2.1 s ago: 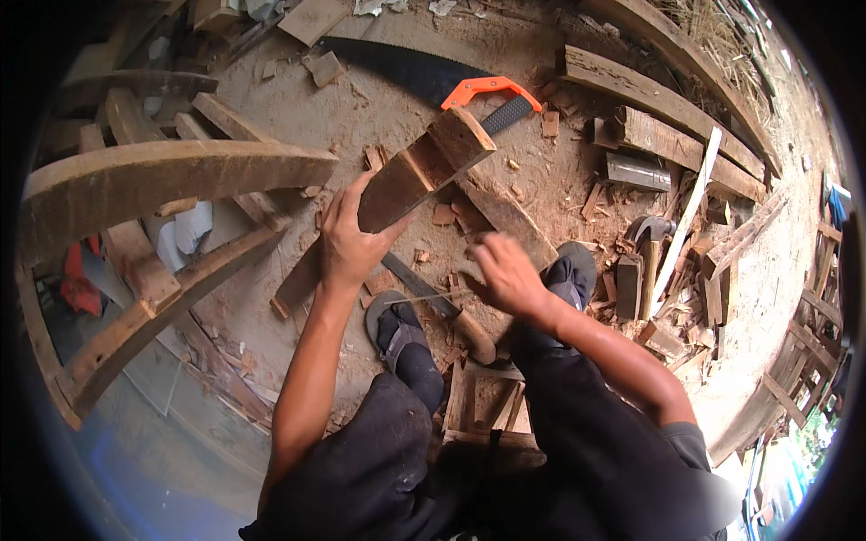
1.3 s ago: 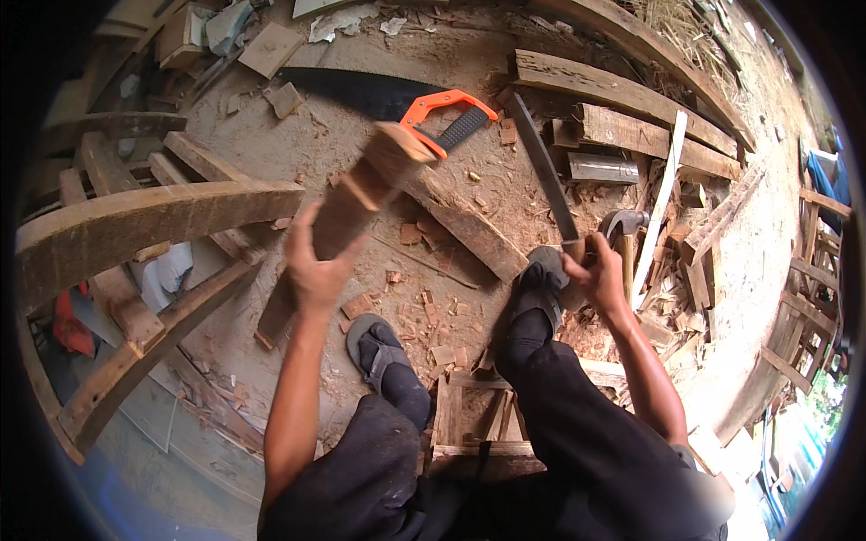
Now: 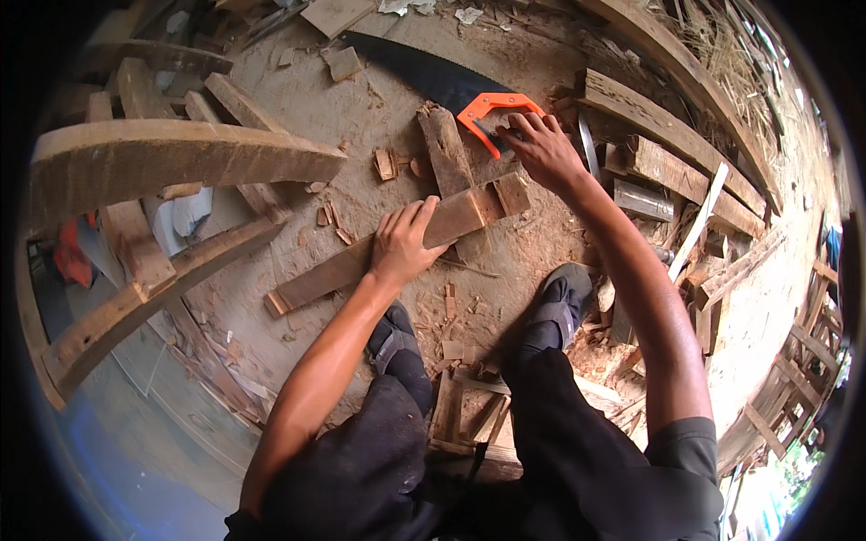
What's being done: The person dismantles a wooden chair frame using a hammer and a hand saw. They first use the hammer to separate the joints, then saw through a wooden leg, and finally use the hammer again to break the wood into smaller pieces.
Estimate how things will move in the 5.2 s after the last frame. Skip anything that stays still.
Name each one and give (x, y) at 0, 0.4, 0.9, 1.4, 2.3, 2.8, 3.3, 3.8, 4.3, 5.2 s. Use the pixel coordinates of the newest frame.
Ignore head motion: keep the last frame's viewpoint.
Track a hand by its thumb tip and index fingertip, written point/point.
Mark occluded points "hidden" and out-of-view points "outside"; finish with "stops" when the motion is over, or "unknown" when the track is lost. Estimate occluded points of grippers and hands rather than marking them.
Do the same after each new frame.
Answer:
hand saw with orange handle: (449, 87) (512, 110) (532, 164) (496, 212) (478, 222) (481, 238) (490, 258) (475, 220) (500, 266) (480, 227)
left hand: (447, 242)/(433, 198) (452, 240)/(428, 197) (439, 186)/(433, 202) (445, 180)/(440, 188) (445, 185)/(441, 194) (446, 187)/(438, 193) (450, 187)/(441, 186) (440, 186)/(433, 192) (450, 183)/(440, 194) (445, 189)/(438, 198)
right hand: (523, 150)/(503, 129) (569, 162)/(570, 156) (605, 238)/(601, 269) (514, 284)/(520, 294) (514, 308)/(520, 319) (519, 325)/(526, 332) (522, 337)/(528, 346) (516, 306)/(523, 315) (525, 342)/(527, 342) (513, 321)/(515, 320)

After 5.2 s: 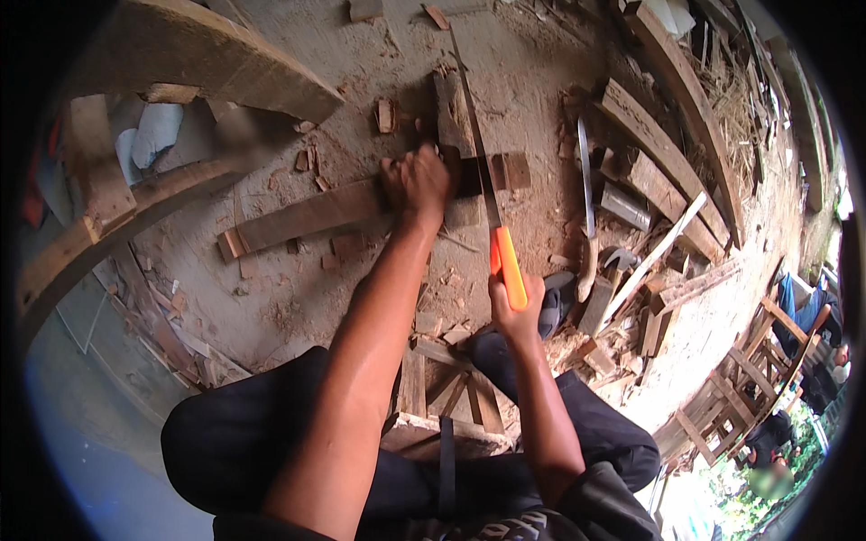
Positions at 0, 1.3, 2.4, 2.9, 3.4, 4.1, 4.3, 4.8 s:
hand saw with orange handle: (490, 200) (498, 214) (490, 175) (497, 248) (497, 198) (495, 201) (502, 258) (492, 185)
left hand: (442, 153)/(430, 161) (442, 151)/(430, 157) (440, 152)/(432, 163) (448, 154)/(438, 165) (442, 148)/(434, 160) (439, 150)/(430, 150) (443, 148)/(436, 154) (437, 147)/(429, 143)
right hand: (494, 298)/(493, 297) (497, 289)/(495, 284) (495, 271)/(495, 271) (495, 319)/(497, 292) (496, 293)/(496, 266) (495, 285)/(497, 286) (500, 318)/(505, 294) (491, 275)/(494, 268)

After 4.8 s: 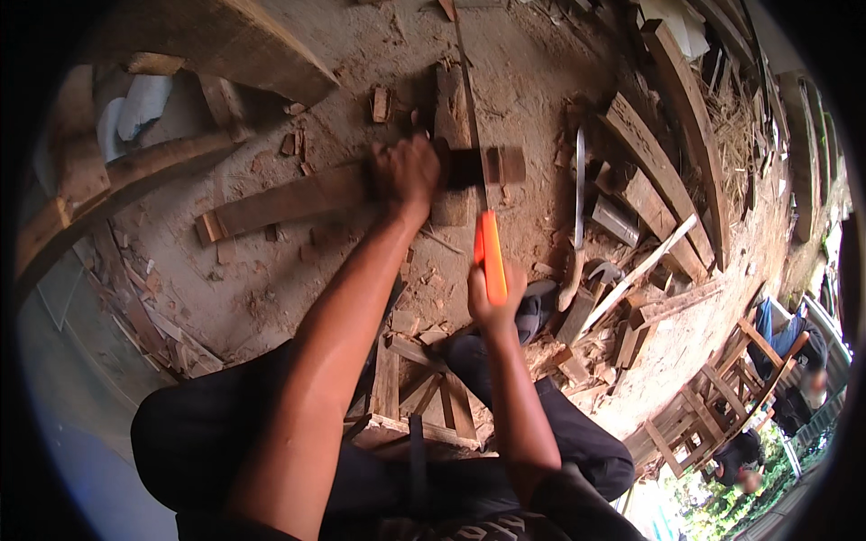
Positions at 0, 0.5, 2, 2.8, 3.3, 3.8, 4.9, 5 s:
notched wooden chair leg: (357, 185) (355, 181) (353, 177) (363, 170) (362, 164) (357, 166) (365, 187) (378, 186)
hand saw with orange handle: (482, 187) (482, 234) (490, 245) (481, 195) (479, 181) (493, 232) (480, 263) (487, 254)
left hand: (428, 142)/(419, 137) (424, 133)/(415, 128) (426, 126)/(419, 130) (422, 114)/(411, 115) (417, 121)/(404, 123) (426, 105)/(412, 114) (433, 141)/(418, 152) (436, 139)/(421, 150)
right hand: (472, 279)/(476, 273) (476, 313)/(476, 299) (485, 304)/(489, 278) (476, 270)/(481, 265) (475, 261)/(480, 263) (492, 307)/(493, 294) (485, 354)/(493, 350) (491, 334)/(498, 331)

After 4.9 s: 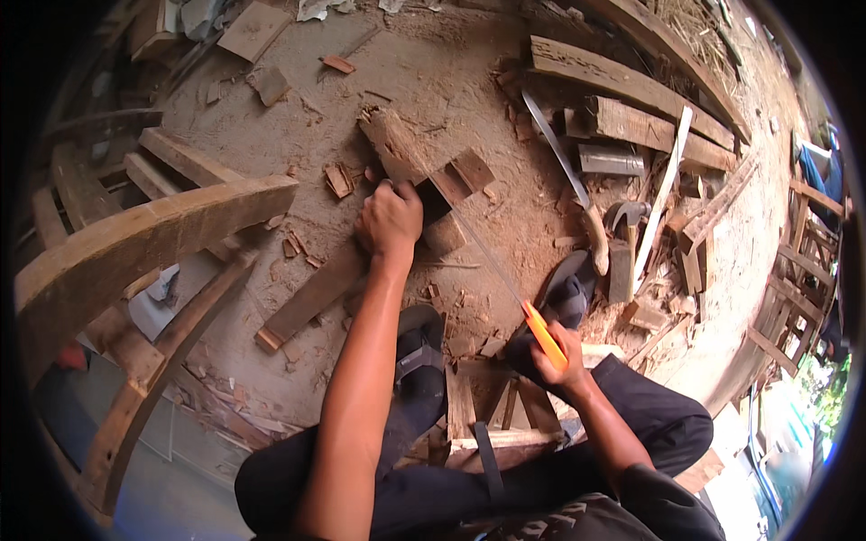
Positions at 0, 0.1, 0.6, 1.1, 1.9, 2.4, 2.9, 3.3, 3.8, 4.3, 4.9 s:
hand saw with orange handle: (497, 268) (498, 257) (456, 190) (507, 262) (502, 192) (506, 219) (497, 206) (484, 182) (519, 247) (495, 193) (536, 244)
left hand: (403, 179)/(399, 193) (404, 177)/(401, 190) (409, 179)/(405, 193) (416, 180)/(410, 191) (404, 170)/(402, 188) (410, 168)/(405, 182) (411, 169)/(407, 184) (413, 168)/(409, 183) (413, 164)/(409, 179) (410, 165)/(408, 180) (408, 157)/(407, 175)
right hand: (533, 350)/(540, 343) (530, 330)/(536, 325) (508, 292)/(502, 277) (532, 329)/(529, 316) (543, 296)/(547, 272) (538, 308)/(542, 295) (522, 286)/(530, 277) (518, 272)/(521, 256) (539, 316)/(542, 289) (522, 276)/(525, 253) (553, 316)/(552, 285)

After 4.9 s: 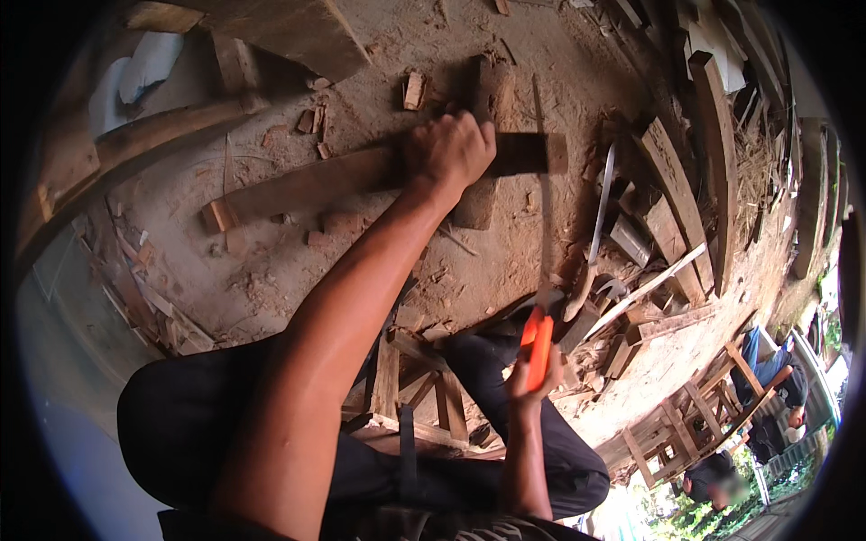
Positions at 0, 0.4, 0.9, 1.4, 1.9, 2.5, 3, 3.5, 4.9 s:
notched wooden chair leg: (380, 169) (382, 164) (381, 152) (386, 152) (393, 147) (384, 147) (366, 179) (359, 180) (362, 169)
hand saw with orange handle: (547, 264) (545, 244) (543, 173) (549, 247) (560, 218) (579, 209) (501, 209) (506, 212) (511, 191)
left hand: (481, 116)/(463, 129) (481, 115)/(461, 129) (471, 101)/(455, 117) (472, 100)/(460, 115) (466, 81)/(452, 97) (452, 87)/(442, 101) (447, 112)/(438, 114) (451, 118)/(440, 126) (451, 107)/(450, 120)
right hand: (530, 334)/(541, 307) (535, 313)/(540, 290) (538, 277)/(544, 271) (540, 315)/(545, 297) (543, 314)/(546, 306) (538, 305)/(556, 282) (495, 285)/(507, 285) (496, 299)/(501, 309) (515, 271)/(515, 278)

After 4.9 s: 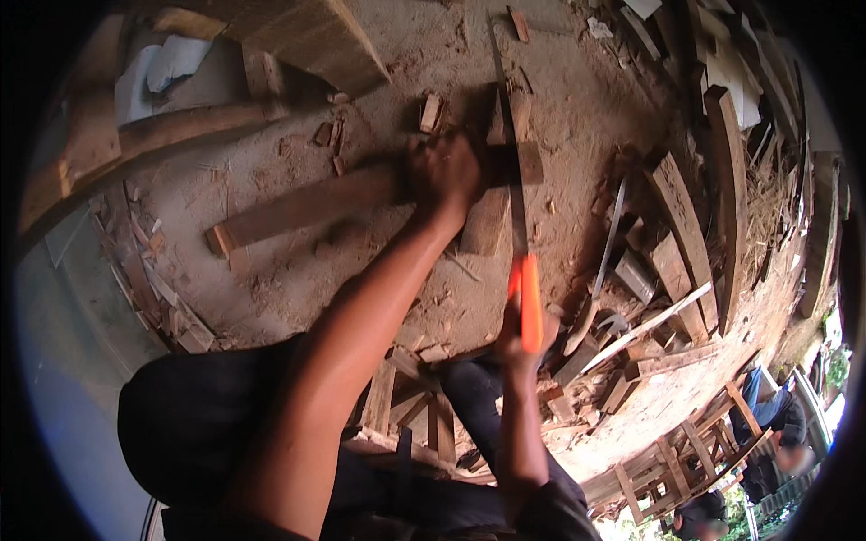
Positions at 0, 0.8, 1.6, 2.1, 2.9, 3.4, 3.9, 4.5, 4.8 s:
hand saw with orange handle: (520, 223) (524, 195) (523, 245) (536, 239) (523, 154) (524, 259) (531, 234) (522, 229) (519, 184)
right hand: (516, 303)/(516, 310) (516, 286)/(520, 280) (522, 319)/(522, 325) (529, 297)/(531, 306) (518, 271)/(520, 260) (518, 315)/(520, 310) (520, 301)/(526, 300) (514, 310)/(523, 301) (514, 273)/(517, 275)

